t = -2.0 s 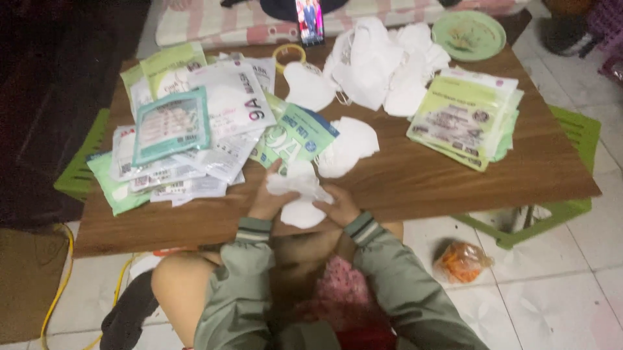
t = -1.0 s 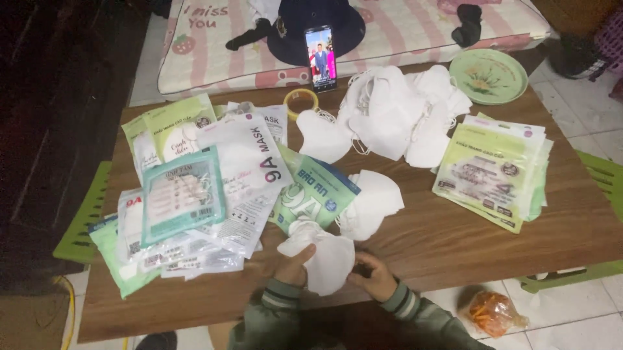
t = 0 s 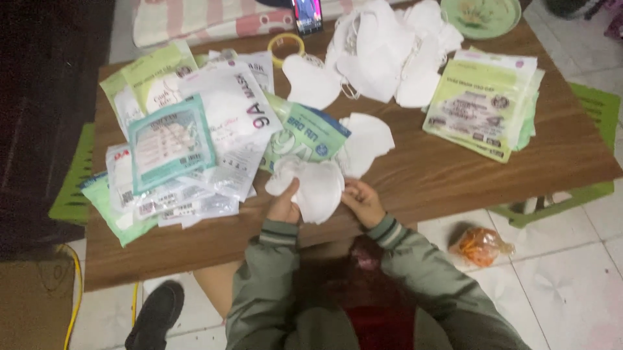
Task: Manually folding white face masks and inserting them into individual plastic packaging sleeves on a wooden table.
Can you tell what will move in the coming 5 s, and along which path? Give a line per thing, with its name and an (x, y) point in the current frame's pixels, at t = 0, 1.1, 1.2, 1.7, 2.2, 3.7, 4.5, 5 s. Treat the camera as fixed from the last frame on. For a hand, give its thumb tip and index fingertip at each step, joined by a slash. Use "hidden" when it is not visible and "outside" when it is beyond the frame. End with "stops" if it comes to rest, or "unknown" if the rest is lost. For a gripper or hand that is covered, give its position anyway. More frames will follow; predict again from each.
left hand: (297, 176)/(302, 172) (302, 174)/(309, 170) (303, 173)/(309, 169) (304, 174)/(311, 169) (305, 174)/(313, 169) (311, 179)/(312, 167) stops

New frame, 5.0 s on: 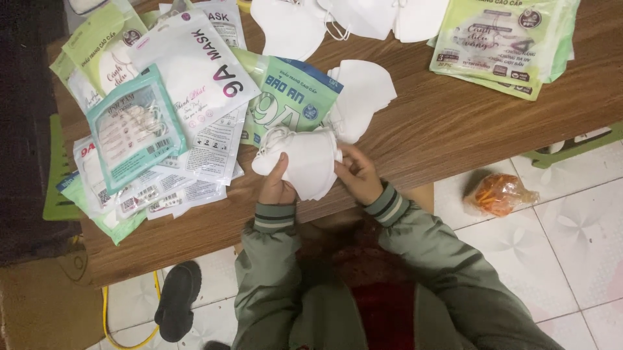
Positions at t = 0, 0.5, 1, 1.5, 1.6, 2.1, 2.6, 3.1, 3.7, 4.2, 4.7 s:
left hand: (286, 154)/(293, 141) (286, 154)/(296, 142) (285, 155)/(291, 144) (289, 151)/(296, 141) (287, 151)/(295, 141) (287, 152)/(295, 141) (287, 154)/(294, 142) (296, 162)/(299, 153) (314, 178)/(295, 165) (313, 176)/(294, 160) (309, 170)/(293, 158)
right hand: (330, 159)/(328, 140) (335, 163)/(328, 154) (334, 159)/(326, 153) (336, 163)/(329, 152) (338, 161)/(329, 152) (337, 158)/(327, 151) (332, 168)/(332, 144) (328, 164)/(338, 132) (326, 165)/(332, 139) (323, 164)/(326, 140) (341, 151)/(335, 133)

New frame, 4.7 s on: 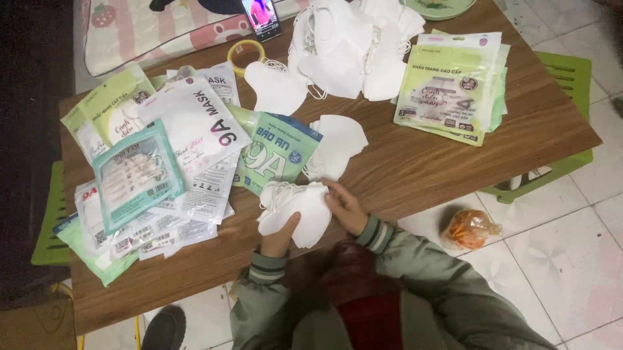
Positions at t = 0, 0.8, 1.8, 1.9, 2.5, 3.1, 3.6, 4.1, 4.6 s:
stack of white face masks: (297, 212) (303, 208) (273, 218) (257, 226) (313, 204) (365, 161) (364, 162) (363, 165) (323, 262)
yellow-green mask pouch with clear window: (448, 89) (448, 83) (350, 152) (326, 169) (279, 191) (284, 212) (279, 219) (271, 219) (282, 212)
left hand: (298, 212)/(284, 201) (304, 211)/(288, 202) (276, 220)/(267, 201) (260, 228)/(249, 205) (317, 212)/(305, 193) (309, 243)/(298, 220) (331, 232)/(307, 203) (297, 227)/(298, 213) (302, 225)/(304, 220)
right hand: (326, 194)/(320, 178) (433, 132)/(432, 115) (351, 160)/(347, 161) (322, 173)/(318, 177) (317, 208)/(316, 183) (370, 160)/(375, 153) (369, 158)/(374, 154) (370, 161)/(374, 154) (334, 252)/(322, 253)

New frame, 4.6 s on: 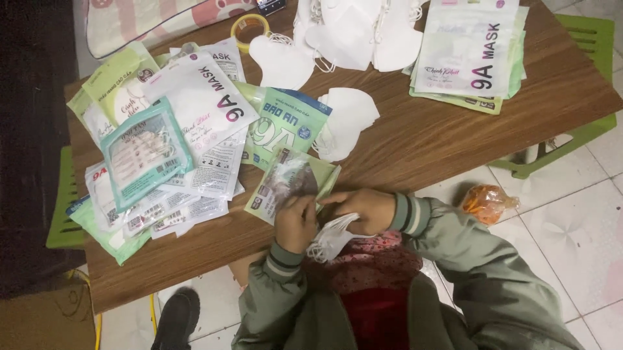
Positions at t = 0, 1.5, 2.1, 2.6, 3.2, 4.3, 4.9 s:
stack of white face masks: (336, 236) (342, 198) (338, 205) (309, 207) (293, 214) hidden hidden
yellow-green mask pouch with clear window: (292, 188) (284, 191) (296, 195) (310, 207) (297, 211) (144, 144) (144, 144)
left hand: (312, 202)/(314, 197) (312, 198)/(311, 193) (329, 204)/(329, 198) (349, 214)/(350, 219) (286, 226)/(278, 211) (323, 197)/(324, 190) (311, 189)/(314, 185)
right hand: (346, 226)/(334, 228) (351, 194)/(349, 179) (335, 197)/(332, 179) (322, 206)/(315, 188) (317, 195)/(303, 175) (332, 119)/(352, 78) (303, 116)/(310, 83)

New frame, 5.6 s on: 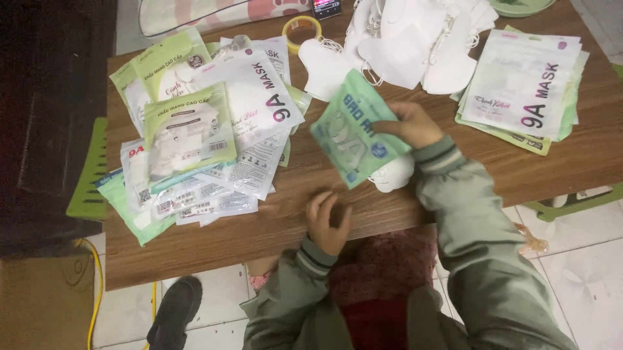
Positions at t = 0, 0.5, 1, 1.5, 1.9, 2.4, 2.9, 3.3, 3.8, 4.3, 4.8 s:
green and blue Bao An 9A pouch: (357, 129) (339, 179) (199, 111) (203, 104) stops
white folded face mask: (392, 173) (392, 173) (392, 173) (392, 173) (392, 173) (392, 173) (386, 189) (362, 199) (361, 200) (358, 202) (356, 205)
white folded face mask: hidden hidden hidden hidden hidden hidden (383, 149) (383, 149) (383, 149) (383, 152) (398, 146)
left hand: (348, 206)/(336, 194) (342, 206)/(334, 202) (206, 142)/(206, 114) (306, 171)/(290, 143) (340, 189)/(342, 182) (342, 191)/(345, 186) (318, 183)/(324, 172) (325, 185)/(329, 177) stops
right hand: (369, 126)/(367, 114) (363, 162)/(350, 162) (379, 157)/(368, 149) (389, 153)/(403, 127) (370, 161)/(386, 132) (374, 161)/(389, 120) (370, 168)/(373, 156) (370, 154)/(379, 133) (366, 163)/(382, 119) (380, 146)/(388, 127) (398, 133)/(400, 128)

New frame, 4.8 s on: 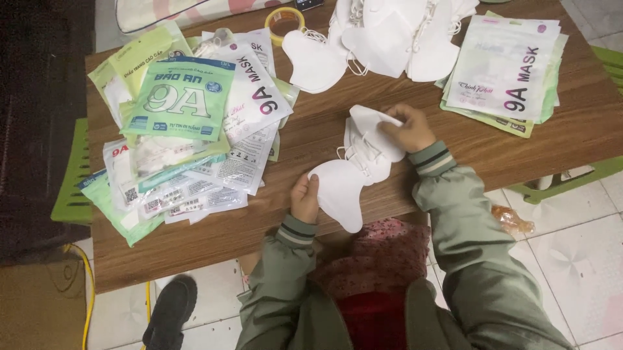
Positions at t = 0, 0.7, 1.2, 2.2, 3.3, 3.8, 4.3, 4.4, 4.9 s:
white folded face mask: (339, 192) (324, 191) (330, 190) (337, 193) (349, 204) (357, 197) (358, 176) (359, 174) (356, 181)
white folded face mask: (378, 130) (334, 186) (333, 190) (340, 192) (350, 201) (356, 196) (356, 180) stops
right hand: (382, 121)/(384, 116) (337, 169)/(340, 149) (336, 170)/(333, 161) (366, 136)/(383, 103) (377, 126)/(385, 114) (377, 126)/(381, 117) (380, 120)/(382, 115) (381, 119)/(384, 116) (383, 121)/(387, 112)

